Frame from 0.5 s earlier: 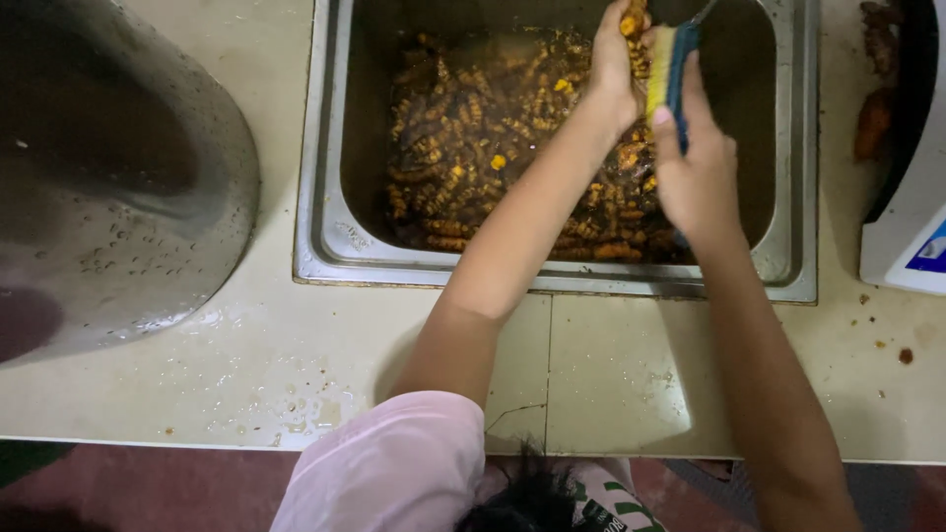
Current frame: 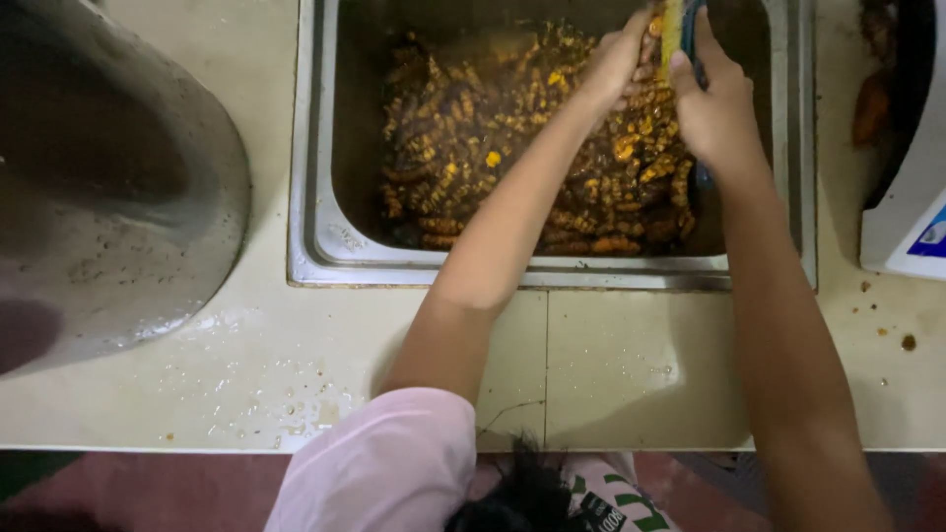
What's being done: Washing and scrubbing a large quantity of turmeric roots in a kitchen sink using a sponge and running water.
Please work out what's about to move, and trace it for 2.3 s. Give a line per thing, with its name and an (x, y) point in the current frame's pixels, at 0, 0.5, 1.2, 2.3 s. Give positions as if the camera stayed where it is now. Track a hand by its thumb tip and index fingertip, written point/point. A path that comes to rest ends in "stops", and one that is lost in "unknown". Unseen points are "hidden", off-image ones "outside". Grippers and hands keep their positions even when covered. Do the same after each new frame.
blue scrub brush with yellow bristles: (684, 47) (697, 66) hidden (727, 29)
handful of turmeric roots: (652, 44) (654, 31) (689, 36) (690, 26)
left hand: (650, 16)/(641, 65) (659, 4)/(667, 24) (698, 8)/outside (685, 14)/outside
right hand: (679, 55)/(700, 6) (698, 83)/(711, 27) unknown

